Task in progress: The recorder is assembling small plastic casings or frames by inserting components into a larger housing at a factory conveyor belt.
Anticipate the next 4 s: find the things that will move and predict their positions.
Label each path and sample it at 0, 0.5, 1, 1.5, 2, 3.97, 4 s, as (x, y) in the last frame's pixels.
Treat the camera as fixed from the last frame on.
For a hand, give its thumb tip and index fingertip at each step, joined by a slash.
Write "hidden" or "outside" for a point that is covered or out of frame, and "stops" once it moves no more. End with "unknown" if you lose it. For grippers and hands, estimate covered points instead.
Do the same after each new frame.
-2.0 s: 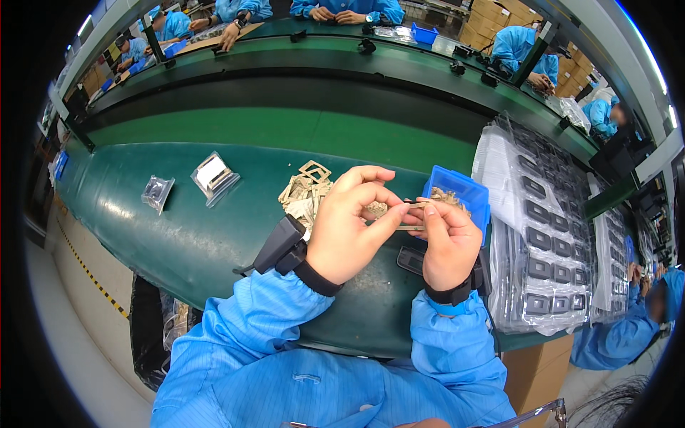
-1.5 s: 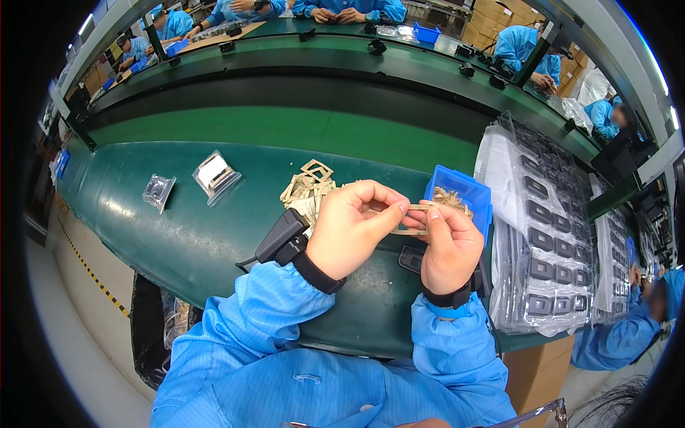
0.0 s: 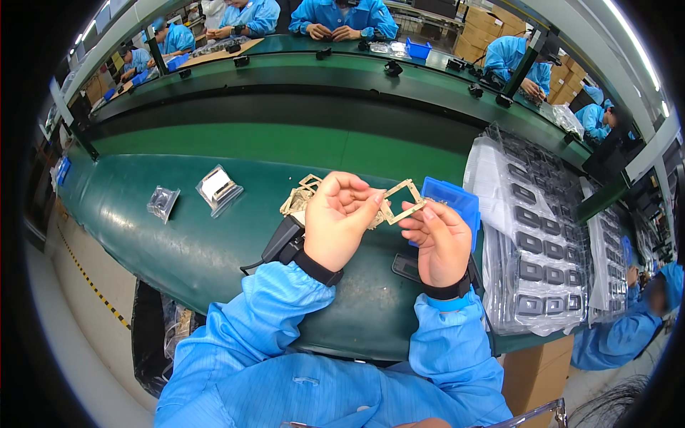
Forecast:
die-cut adhesive frame: (402, 202) (405, 199) (400, 198) (441, 255) (470, 279) (409, 324) (407, 324)
left hand: (377, 198)/(365, 182) (397, 219)/(397, 215) (391, 218)/(394, 218) (424, 240)/(420, 234) (456, 280)/(449, 268) (403, 338)/(420, 308) (401, 338)/(417, 309)
right hand: (425, 211)/(418, 203) (406, 223)/(409, 210) (404, 227)/(408, 213) (464, 257)/(466, 254) (473, 296)/(477, 296) (410, 341)/(426, 316) (407, 340)/(425, 316)

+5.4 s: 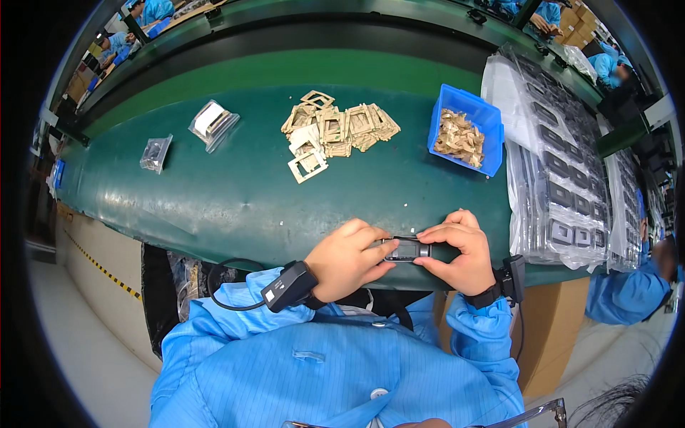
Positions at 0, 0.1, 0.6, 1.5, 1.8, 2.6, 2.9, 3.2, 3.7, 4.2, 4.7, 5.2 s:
die-cut adhesive frame: (405, 249) (404, 250) (400, 245) (403, 237) (403, 237) (409, 228) (401, 231) hidden hidden hidden (420, 263) (436, 264)
black plastic casing: (407, 249) (406, 250) (402, 247) (400, 244) (402, 242) (408, 234) (402, 237) (404, 226) (395, 233) (396, 218) (422, 268) (439, 270)
left hand: (387, 267)/(398, 243) (388, 267)/(398, 245) (386, 263)/(395, 247) (398, 238)/(393, 219) (397, 218)/(400, 211) (393, 228)/(407, 211) (394, 222)/(401, 214) (397, 219)/(399, 212) (390, 225)/(394, 214) (391, 226)/(396, 208) (406, 254)/(413, 246) (435, 256)/(433, 237)
right hand: (421, 260)/(426, 241) (421, 261)/(426, 242) (419, 261)/(424, 237) (424, 234)/(430, 217) (419, 230)/(421, 222) (404, 245)/(420, 226) (394, 238)/(412, 229) (401, 227)/(414, 217) (392, 240)/(407, 215) (400, 213)/(406, 202) (416, 265)/(415, 241) (456, 273)/(456, 259)

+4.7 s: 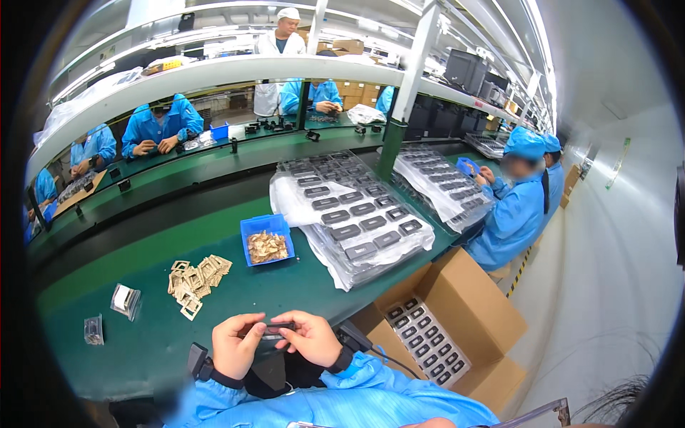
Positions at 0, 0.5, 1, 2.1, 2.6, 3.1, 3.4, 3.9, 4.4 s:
die-cut adhesive frame: (278, 330) (276, 319) (274, 309) (286, 298) (279, 330) (281, 337) (282, 324) (279, 328) (277, 321)
black plastic casing: (278, 330) (276, 319) (274, 309) (286, 298) (279, 330) (281, 337) (282, 324) (279, 328) (277, 321)
left hand: (262, 327)/(263, 320) (268, 314)/(260, 305) (265, 303)/(262, 298) (285, 302)/(283, 284) (277, 329)/(275, 319) (270, 333)/(262, 337) (270, 325)/(261, 332) (270, 324)/(268, 310) (267, 323)/(262, 308)
right hand: (279, 333)/(270, 320) (295, 319)/(289, 312) (286, 333)/(281, 310) (294, 297)/(292, 294) (294, 319)/(288, 319) (291, 313)/(281, 316) (280, 331)/(271, 305) (295, 316)/(284, 315) (290, 333)/(286, 316)

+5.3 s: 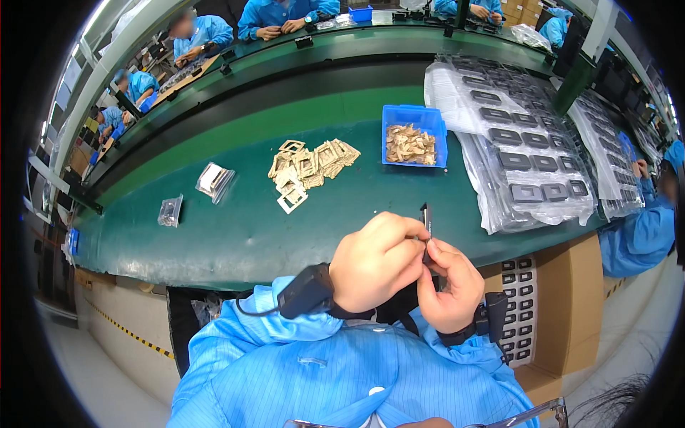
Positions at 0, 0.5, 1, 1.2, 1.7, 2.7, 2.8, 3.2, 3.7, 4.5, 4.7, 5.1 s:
die-cut adhesive frame: (426, 228) (443, 235) (441, 258) (434, 268) (418, 257) hidden hidden hidden hidden hidden hidden hidden
black plastic casing: (426, 228) (444, 235) (441, 258) (434, 268) (418, 258) hidden hidden hidden hidden hidden hidden hidden
black plastic casing: (544, 164) (544, 164) (544, 164) (544, 164) (544, 164) (533, 123) (537, 127) (428, 168) (357, 237) stops
die-cut adhesive frame: (292, 199) (292, 199) (292, 199) (292, 199) (292, 199) (292, 199) (292, 199) (290, 201) (338, 203) (413, 155) (406, 154) (420, 149)
left hand: (416, 259)/(423, 245) (398, 140)/(398, 137) (431, 249)/(444, 239) (436, 255)/(429, 254) (414, 251)/(411, 252) (414, 239)/(415, 238) (416, 237)/(418, 236) (291, 207)/(279, 203) (341, 196)/(344, 181) (401, 165)/(406, 148) (395, 141)/(396, 132) (405, 162)/(407, 154)
right hand: (423, 265)/(430, 246) (468, 257)/(468, 231) (478, 261)/(461, 241) (471, 266)/(450, 249) (446, 268)/(453, 236) (538, 127)/(532, 122) (544, 133)/(536, 125) (448, 176)/(443, 163) (358, 203)/(353, 191) (417, 150)/(410, 150) (417, 154)/(415, 154) (432, 145)/(427, 149)

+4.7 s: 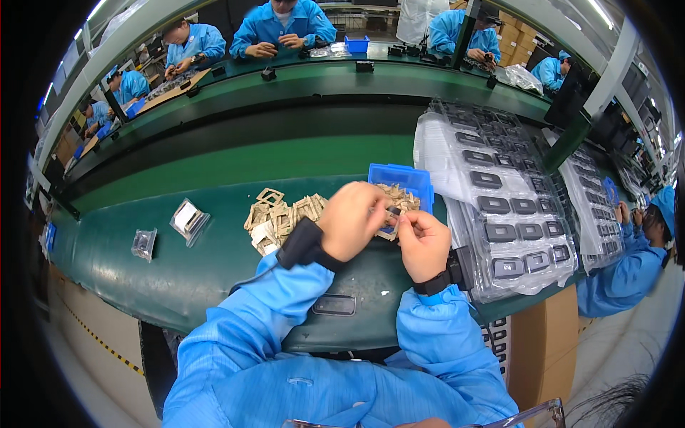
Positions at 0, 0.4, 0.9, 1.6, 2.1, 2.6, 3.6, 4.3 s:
die-cut adhesive frame: (390, 225) (405, 219) (400, 220) (417, 206) (371, 233) (330, 323) (328, 332) (326, 305)
left hand: (379, 207)/(380, 197) (388, 229)/(390, 220) (387, 231)/(386, 223) (373, 206)/(372, 199) (369, 251)/(370, 235) (324, 327)/(325, 317) (326, 346)/(322, 331) (320, 319)/(321, 297)
right hand: (401, 219)/(398, 219) (417, 209)/(411, 212) (412, 209)/(406, 209) (420, 209)/(419, 198) (378, 251)/(380, 237) (351, 332)/(343, 303) (346, 344)/(352, 315) (350, 312)/(348, 294)

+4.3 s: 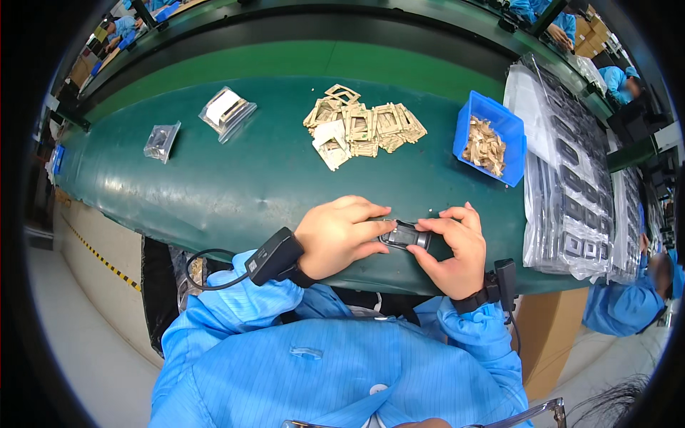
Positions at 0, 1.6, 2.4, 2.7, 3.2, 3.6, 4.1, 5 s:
black plastic casing: (405, 235) (395, 239) (404, 233) (425, 248) (423, 250) (431, 251) (483, 229) (482, 295)
die-cut adhesive frame: (404, 235) (397, 235) (406, 228) (424, 247) (423, 247) (430, 249) (481, 228) (479, 292)
left hand: (380, 250)/(391, 224) (391, 217)/(392, 209) (404, 212)/(397, 210) (415, 239)/(415, 227) (405, 238)/(403, 229) (419, 233)/(419, 227) (473, 130)/(481, 127) (471, 282)/(478, 276)
right hand: (415, 247)/(422, 227) (410, 230)/(419, 228) (419, 217)/(423, 214) (432, 245)/(433, 226) (426, 273)/(435, 265) (421, 282)/(440, 264) (494, 232)/(494, 222) (508, 274)/(494, 269)

